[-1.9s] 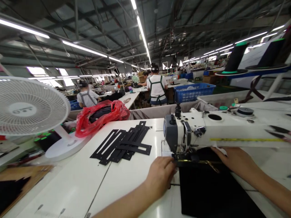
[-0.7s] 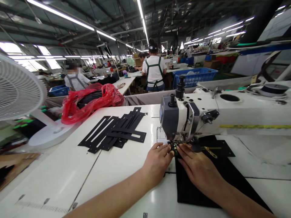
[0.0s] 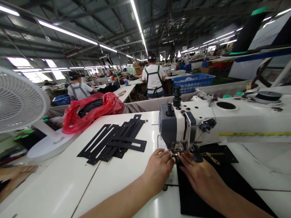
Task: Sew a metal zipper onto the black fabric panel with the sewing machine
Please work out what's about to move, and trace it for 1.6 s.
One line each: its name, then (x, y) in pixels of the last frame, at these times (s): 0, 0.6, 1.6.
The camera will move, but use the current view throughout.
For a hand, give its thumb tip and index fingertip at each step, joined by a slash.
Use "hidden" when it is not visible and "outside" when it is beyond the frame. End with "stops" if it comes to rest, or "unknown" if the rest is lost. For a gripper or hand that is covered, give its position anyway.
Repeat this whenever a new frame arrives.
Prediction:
black fabric panel with zipper and slotted facing: (212, 176) (211, 173) (222, 194)
left hand: (174, 162)/(176, 161) (172, 159)/(174, 160) (172, 174)/(171, 166)
right hand: (185, 164)/(177, 156) (183, 162)/(177, 155) (192, 207)/(195, 174)

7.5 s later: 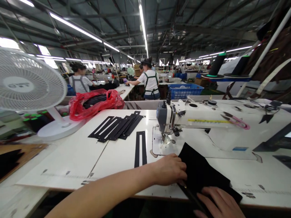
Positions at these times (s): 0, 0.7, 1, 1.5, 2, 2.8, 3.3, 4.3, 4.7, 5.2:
black fabric panel with gold zipper: (204, 180) (193, 182) (188, 183) (190, 176) (193, 168) (188, 166) (189, 165) (186, 164) (186, 165) (186, 168)
black slotted facing strip: (141, 150) (141, 150) (141, 150) (141, 150) (141, 150) (141, 150) (141, 150) (147, 166) (168, 171) (165, 169)

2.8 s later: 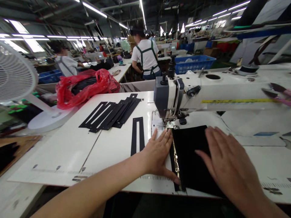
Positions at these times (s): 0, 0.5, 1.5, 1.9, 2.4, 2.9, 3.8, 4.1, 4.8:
black fabric panel with gold zipper: (196, 159) (197, 157) (193, 156) (193, 157) (192, 160) (193, 160) (193, 162) (195, 158) (193, 150)
black slotted facing strip: (138, 137) (138, 137) (145, 157) (170, 161) (166, 158) (164, 155) (164, 157) (168, 155) (171, 151)
left hand: (181, 179)/(176, 135) (171, 178)/(167, 130) (145, 142)/(152, 136) (165, 144)/(169, 141) (163, 143)/(169, 140) (162, 144)/(167, 140) (164, 144)/(168, 143) (165, 144)/(170, 140) (167, 140)/(169, 137)
right hand: (199, 152)/(203, 133) (179, 148)/(173, 133) (175, 147)/(169, 136) (177, 147)/(168, 134) (174, 150)/(166, 134) (171, 152)/(166, 135) (173, 151)/(170, 137) (178, 151)/(168, 138) (177, 147)/(168, 134)

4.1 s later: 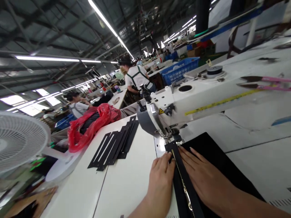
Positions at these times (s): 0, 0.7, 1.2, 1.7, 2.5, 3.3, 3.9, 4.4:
black fabric panel with gold zipper: (210, 177) (205, 167) (201, 156) (201, 158) (202, 156) (202, 151) (197, 143) (194, 140)
black slotted facing strip: (181, 179) (180, 173) (177, 165) (178, 167) (178, 165) (177, 158) (175, 149) (173, 147)
left hand: (171, 166)/(176, 160) (173, 160)/(175, 156) (172, 154)/(175, 150) (172, 155)/(175, 150) (171, 150)/(174, 148) (172, 156)/(175, 153) (169, 151)/(172, 147) (168, 156)/(172, 148)
right hand: (188, 171)/(173, 157) (187, 165)/(173, 153) (187, 161)/(171, 148) (187, 162)/(172, 148) (183, 156)/(170, 145) (188, 160)/(173, 148) (181, 150)/(169, 139) (180, 152)/(174, 151)

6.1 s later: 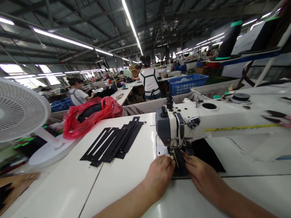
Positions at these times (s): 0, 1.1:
black fabric panel with gold zipper: (198, 155) (193, 146)
black slotted facing strip: (177, 156) (176, 149)
right hand: (190, 167)/(177, 162) (186, 154)/(179, 154)

